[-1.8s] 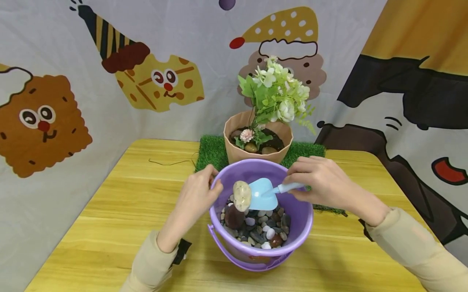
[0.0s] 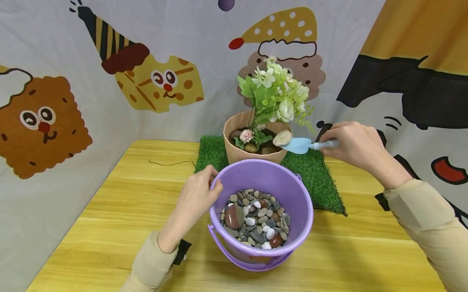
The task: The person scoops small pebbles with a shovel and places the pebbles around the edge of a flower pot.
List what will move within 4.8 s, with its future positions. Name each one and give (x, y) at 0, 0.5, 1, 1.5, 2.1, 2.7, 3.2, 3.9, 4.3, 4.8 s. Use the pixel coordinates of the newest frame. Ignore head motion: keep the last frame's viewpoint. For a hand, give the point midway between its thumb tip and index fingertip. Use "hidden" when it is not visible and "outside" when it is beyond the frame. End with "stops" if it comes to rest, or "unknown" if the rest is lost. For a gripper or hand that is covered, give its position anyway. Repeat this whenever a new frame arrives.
light blue toy shovel: (306, 145) (305, 140) (303, 139) (303, 138) (306, 132) (305, 147) (296, 161) (273, 190) (267, 201) (265, 208)
large beige stone: (282, 138) (282, 135) (281, 134) (282, 135) (265, 138) stops
right hand: (325, 147) (321, 141) (320, 141) (319, 138) (330, 132) (329, 149) (323, 160) (297, 185) (285, 195) (282, 197)

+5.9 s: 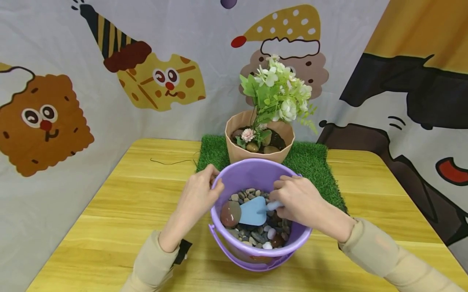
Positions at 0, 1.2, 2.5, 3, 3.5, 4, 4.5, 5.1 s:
light blue toy shovel: (260, 210) (254, 206) (277, 190) (291, 178) (303, 162) (310, 149) (312, 142) (313, 137)
large red-brown and grey stone: (230, 213) (230, 210) (251, 189) (265, 175) (278, 156) (286, 142) (288, 137) (290, 133)
right hand: (281, 207) (272, 204) (300, 188) (314, 179) (327, 164) (331, 150) (330, 142) (333, 138)

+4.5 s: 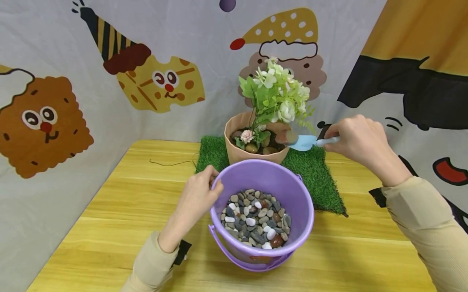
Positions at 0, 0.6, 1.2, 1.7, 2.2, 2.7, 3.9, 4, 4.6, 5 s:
light blue toy shovel: (310, 143) (312, 137) (313, 136) (308, 144) (302, 156) (289, 173) (273, 192) (272, 192) (269, 193) (265, 193)
large red-brown and grey stone: (287, 138) (289, 133) (276, 142) stops
right hand: (328, 143) (331, 138) (331, 138) (330, 147) (328, 159) (317, 173) (291, 187) (290, 187) (286, 188) (281, 188)

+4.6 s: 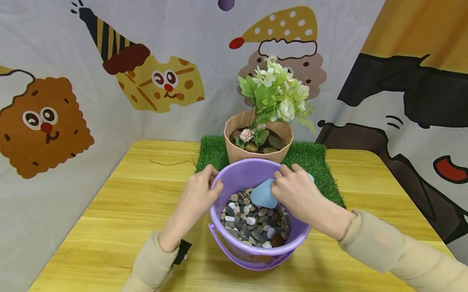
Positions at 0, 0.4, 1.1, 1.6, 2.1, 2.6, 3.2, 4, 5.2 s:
light blue toy shovel: (268, 192) (264, 192) (257, 196) (252, 207) (250, 210) (250, 210) (255, 201) (275, 172) (299, 137)
scoop of small white, tan and dark pebbles: hidden hidden hidden (236, 216) (232, 222) (228, 221) (232, 210) (252, 173) (278, 136)
right hand: (285, 187) (281, 187) (271, 190) (265, 197) (264, 201) (269, 200) (277, 193) (299, 170) (318, 136)

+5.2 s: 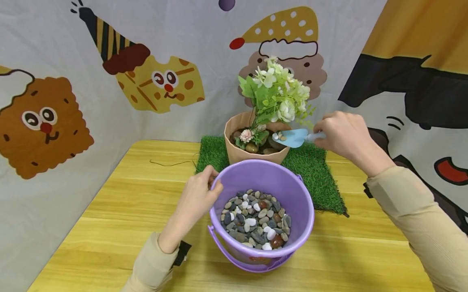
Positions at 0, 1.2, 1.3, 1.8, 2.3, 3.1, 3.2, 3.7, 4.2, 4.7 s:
light blue toy shovel: (300, 138) (298, 134) (297, 136) (294, 156) (284, 196) (278, 210) (278, 210) (278, 211) (279, 210) (280, 214)
right hand: (318, 137) (316, 132) (318, 135) (323, 153) (300, 184) (293, 200) (294, 200) (293, 198) (294, 197) (289, 201)

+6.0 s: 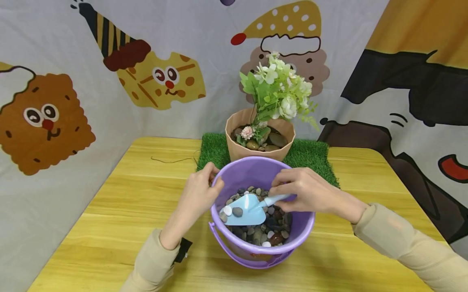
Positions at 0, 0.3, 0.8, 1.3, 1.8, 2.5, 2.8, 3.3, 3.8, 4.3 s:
light blue toy shovel: (254, 208) (259, 200) (277, 172) (296, 147) (300, 134) (296, 127) (291, 125) (293, 125) (300, 137) (287, 169)
scoop of small white and grey pebbles: (230, 213) (234, 202) (254, 170) (273, 143) (278, 130) (283, 128) hidden hidden hidden hidden
right hand: (276, 201) (280, 193) (300, 170) (318, 148) (317, 135) (312, 126) (307, 122) (314, 122) (329, 139) (315, 166)

